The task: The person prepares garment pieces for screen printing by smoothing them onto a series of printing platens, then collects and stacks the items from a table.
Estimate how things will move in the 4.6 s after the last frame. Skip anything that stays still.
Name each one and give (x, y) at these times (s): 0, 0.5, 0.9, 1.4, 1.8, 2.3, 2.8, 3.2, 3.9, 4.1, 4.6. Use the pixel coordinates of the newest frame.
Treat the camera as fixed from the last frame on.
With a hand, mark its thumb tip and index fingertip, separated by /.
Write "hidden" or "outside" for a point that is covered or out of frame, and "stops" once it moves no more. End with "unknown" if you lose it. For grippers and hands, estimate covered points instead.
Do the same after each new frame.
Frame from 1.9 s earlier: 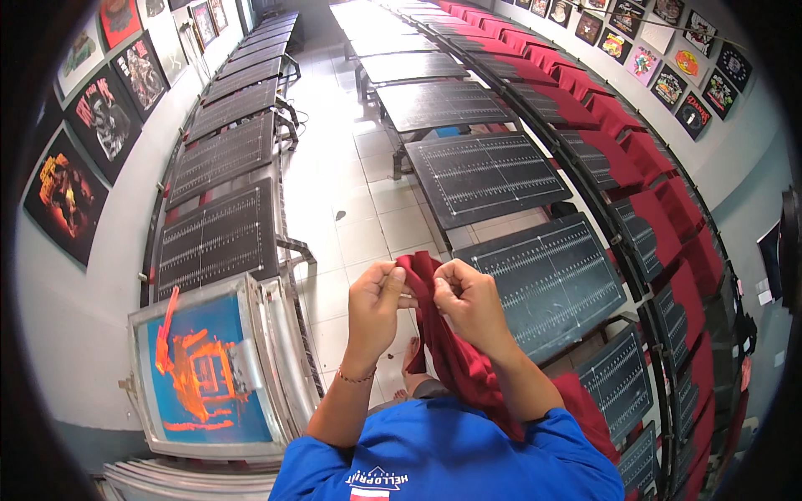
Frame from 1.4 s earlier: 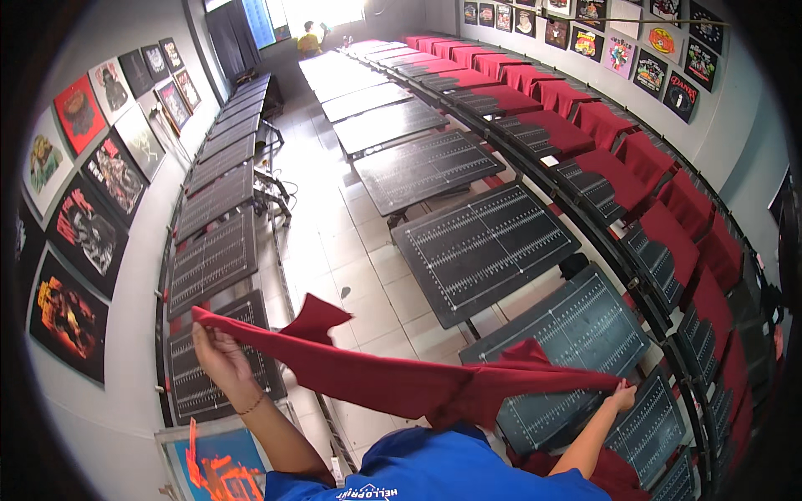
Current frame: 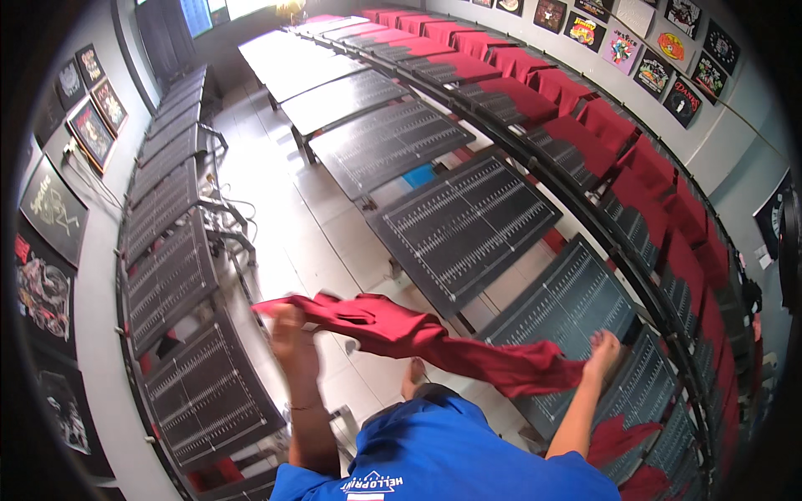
red fabric garment piece: (514, 366) (540, 361) stops
red fabric garment piece: (395, 328) (395, 281) (364, 235) (444, 258) stops
red fabric garment piece: (363, 319) (401, 306) (336, 237) (313, 153) (397, 147) (372, 160) (359, 154) stops
left hand: (289, 311)/(294, 307) (373, 248)/(378, 254) (256, 168)/(263, 167) (268, 72)/(275, 67) (370, 21)/(374, 26) (361, 27)/(352, 23) (358, 25)/(356, 26) (279, 54)/(283, 71) (313, 231)/(337, 242) (257, 271)/(283, 285) (378, 315)/(408, 331)
right hand: (608, 336)/(604, 335) (380, 245)/(385, 247) (412, 235)/(415, 233) (512, 253)/(530, 251) (474, 294)/(489, 295) (449, 290)/(461, 302) (420, 301)/(432, 307) (404, 334)/(418, 338) (442, 368)/(445, 362) (472, 372)/(477, 366) (468, 407)/(472, 403)

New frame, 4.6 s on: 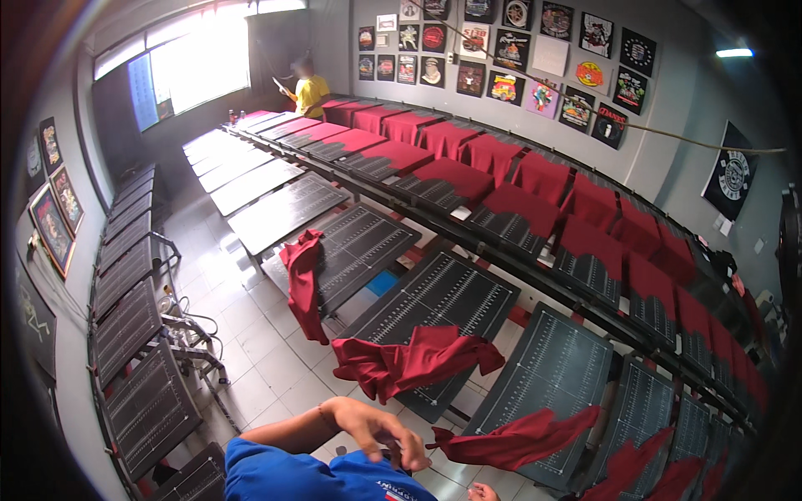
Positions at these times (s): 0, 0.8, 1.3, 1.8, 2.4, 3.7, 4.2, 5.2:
left hand: (375, 464)/(404, 468) (513, 462)/(512, 464) (527, 469)/(524, 469) (362, 435)/(370, 434) (211, 363)/(215, 367) (170, 228)/(171, 230) (172, 195)/(172, 197) (189, 170)/(188, 171)
right hand: (475, 490)/(477, 485) outside outside (314, 267)/(314, 236) (223, 164)/(230, 155) (208, 160)/(214, 154) (235, 127)/(243, 122) (197, 165)/(200, 167)

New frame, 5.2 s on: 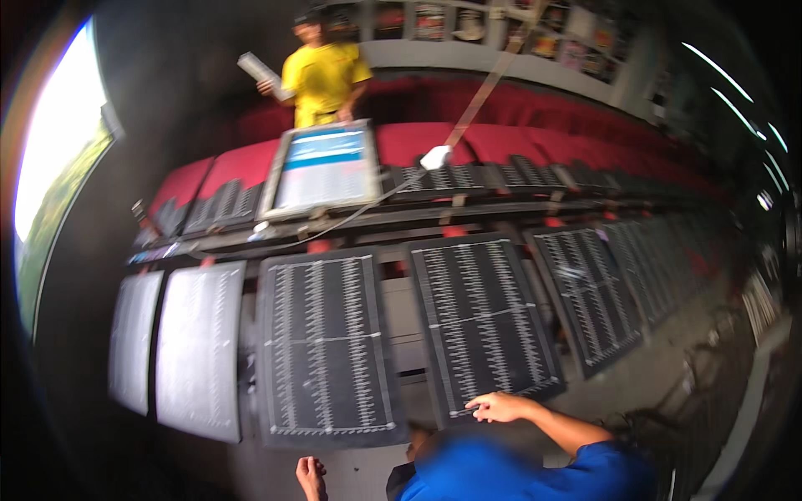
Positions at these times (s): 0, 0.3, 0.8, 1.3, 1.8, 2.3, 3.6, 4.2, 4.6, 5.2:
left hand: (313, 454)/(317, 458) (451, 410)/(449, 414) (608, 401)/(601, 402) (683, 351)/(678, 351) (696, 326)/(692, 328) (718, 295)/(715, 296) (737, 260)/(735, 261) (737, 254)/(736, 255) (743, 247)/(742, 248) (736, 234)/(735, 232)
right hand: (479, 409)/(471, 402) (537, 443)/(535, 441) (606, 430)/(602, 430) (645, 427)/(638, 431) (679, 377)/(676, 380) (707, 340)/(704, 342) (723, 285)/(721, 287) (732, 283)/(732, 285) (735, 287)/(735, 287) (743, 255)/(742, 256)

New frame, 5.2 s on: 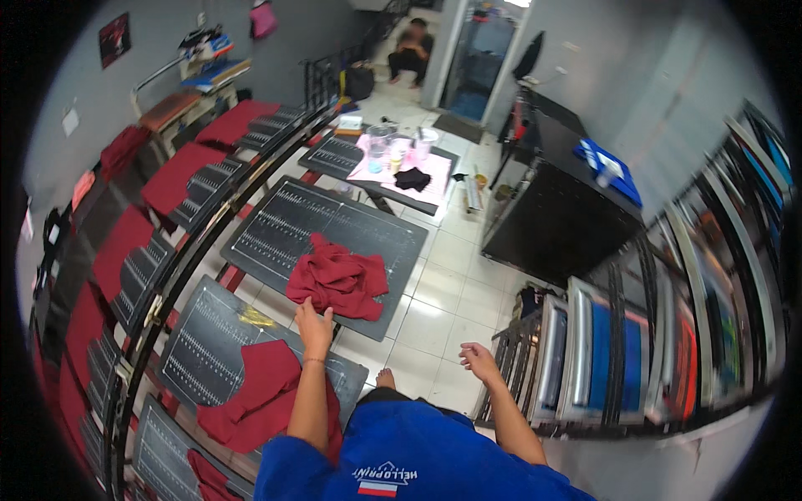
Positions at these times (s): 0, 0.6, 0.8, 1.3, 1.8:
left hand: (326, 311)/(313, 303) (289, 232)/(277, 227) (436, 154)/(436, 158) (467, 109)/(468, 112) (422, 138)/(417, 141)
right hand: (464, 354)/(461, 350) (490, 273)/(490, 279) (473, 187)/(472, 190) (486, 147)/(484, 152) (490, 122)/(488, 125)

